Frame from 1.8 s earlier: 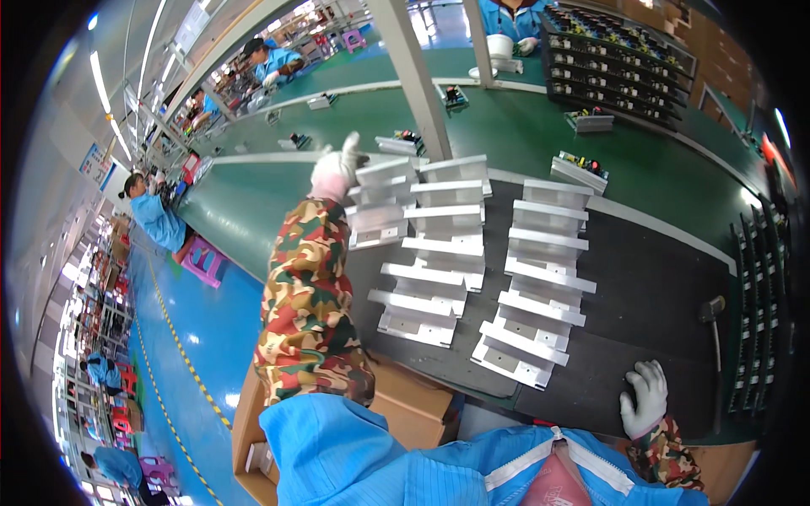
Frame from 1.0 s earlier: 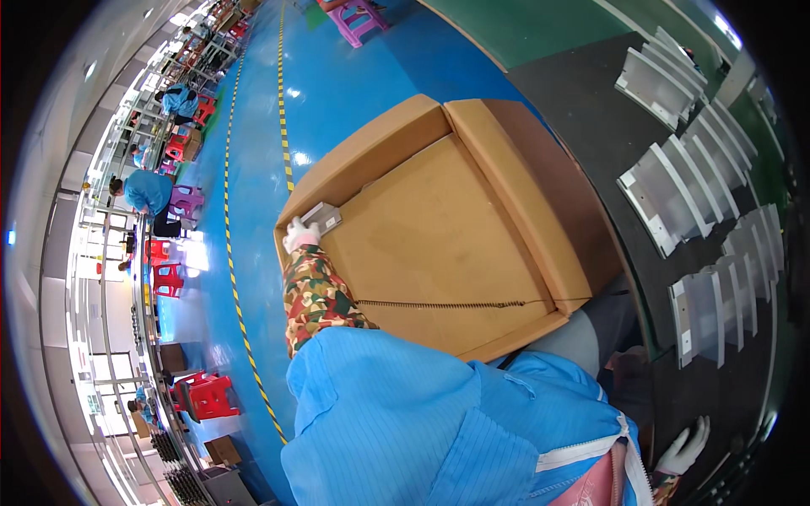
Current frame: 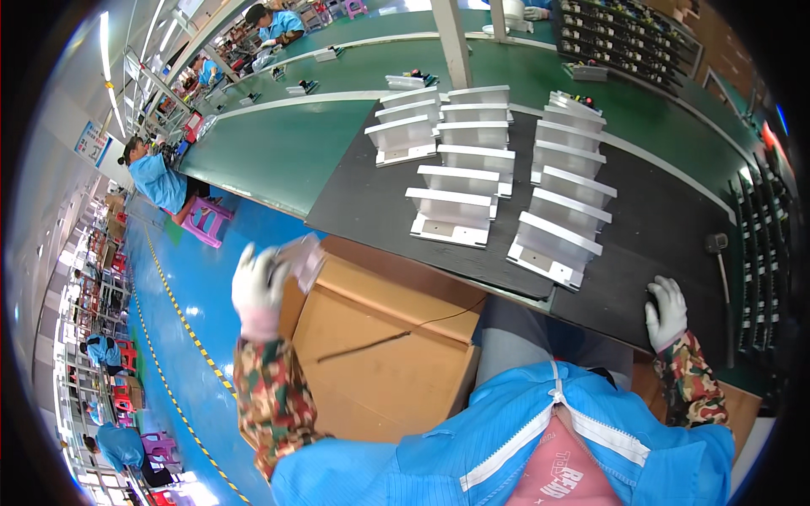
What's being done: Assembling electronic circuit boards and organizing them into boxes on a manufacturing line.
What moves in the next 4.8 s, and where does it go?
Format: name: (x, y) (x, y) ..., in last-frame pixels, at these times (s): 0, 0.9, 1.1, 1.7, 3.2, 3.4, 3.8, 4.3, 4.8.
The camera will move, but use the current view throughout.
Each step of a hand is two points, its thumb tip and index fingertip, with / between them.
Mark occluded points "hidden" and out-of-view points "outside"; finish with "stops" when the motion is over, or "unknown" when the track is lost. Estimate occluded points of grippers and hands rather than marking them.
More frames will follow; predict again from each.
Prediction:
aluminium channel housing: (300, 261) (374, 181) stops
brown cardboard sheet: (377, 373) (377, 373) (377, 373) (357, 385) (676, 137) (739, 214) hidden (697, 489) (693, 481)
left hand: (284, 262)/(274, 253) (338, 276)/(316, 261) (306, 411)/(305, 427) (344, 464)/(336, 467) (354, 170)/(351, 142) (514, 156)/(487, 93) (656, 153)/(669, 154) (628, 177)/(655, 181) (640, 207)/(669, 211)
right hand: (651, 308)/(653, 288) (645, 309)/(648, 286) (644, 305)/(645, 283) (645, 302)/(645, 282) (657, 355)/(665, 288) (716, 364)/(729, 333) unknown

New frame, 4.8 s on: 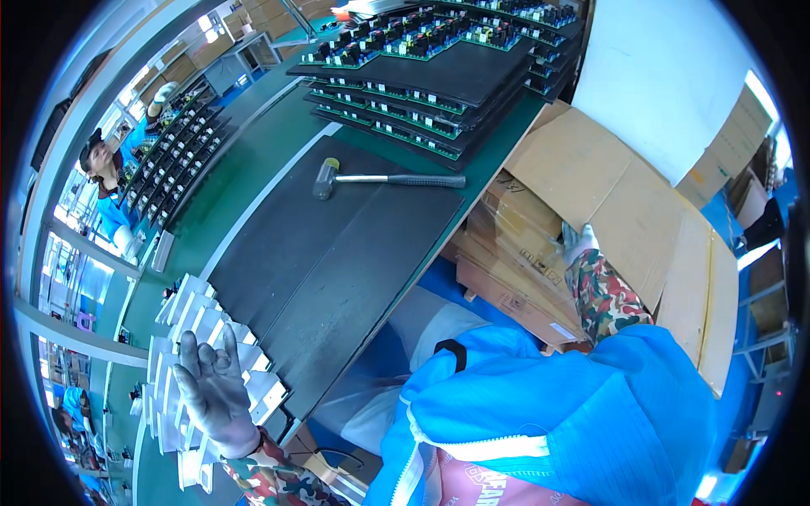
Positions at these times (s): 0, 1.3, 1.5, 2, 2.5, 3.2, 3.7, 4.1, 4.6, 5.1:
brown cardboard sheet: (614, 202) (490, 170) stops
aluminium channel housing: (262, 396) (315, 339) (316, 321) (309, 325) (308, 327) (309, 328) (310, 329) (313, 328) (319, 317) (337, 307)
green circuit board: hidden (419, 47) (431, 49) (359, 277) (356, 289) (354, 290) (356, 292) (332, 307) (345, 290) (331, 302)
left hand: (176, 374)/(188, 333) (301, 321)/(294, 307) (325, 317)/(286, 300) (297, 320)/(286, 309) (298, 322)/(286, 311) unknown
right hand: (590, 225)/(581, 223) (408, 44)/(419, 38) (431, 43)/(441, 37) (369, 279)/(367, 262) (368, 291)/(365, 274) (364, 293)/(364, 275) (368, 296)/(366, 277) (349, 307)/(338, 286) (365, 301)/(338, 261) (350, 252)/(325, 245)

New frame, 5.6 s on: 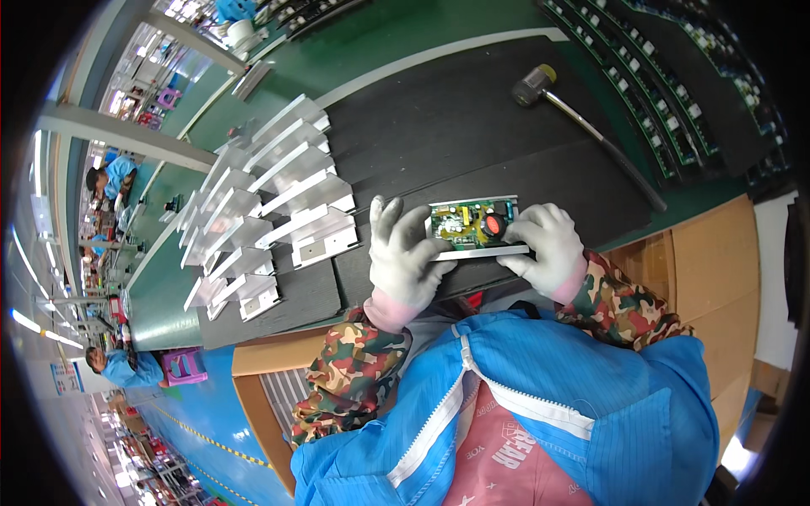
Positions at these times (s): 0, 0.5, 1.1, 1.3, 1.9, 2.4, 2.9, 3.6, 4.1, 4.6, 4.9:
aluminium channel housing: (475, 230) (468, 238) (388, 59) (377, 64) hidden hidden hidden hidden hidden hidden hidden
green circuit board: (473, 223) (462, 229) (383, 50) (373, 57) hidden hidden hidden hidden hidden hidden hidden
aluminium channel housing: (316, 235) (316, 235) (316, 235) (316, 235) (316, 235) (339, 230) (445, 205) (442, 220) (439, 222) hidden hidden
left hand: (449, 262)/(444, 247) (478, 276)/(470, 246) (362, 271)/(307, 252) (360, 275)/(306, 258) (343, 276)/(288, 254) (325, 225)/(321, 207) (461, 227)/(429, 180) (440, 217)/(433, 194) (441, 217)/(433, 195) unknown
right hand: (506, 265)/(510, 241) (503, 264)/(477, 232) (408, 52)/(393, 45) (398, 57)/(386, 50) (358, 94)/(343, 72) unknown

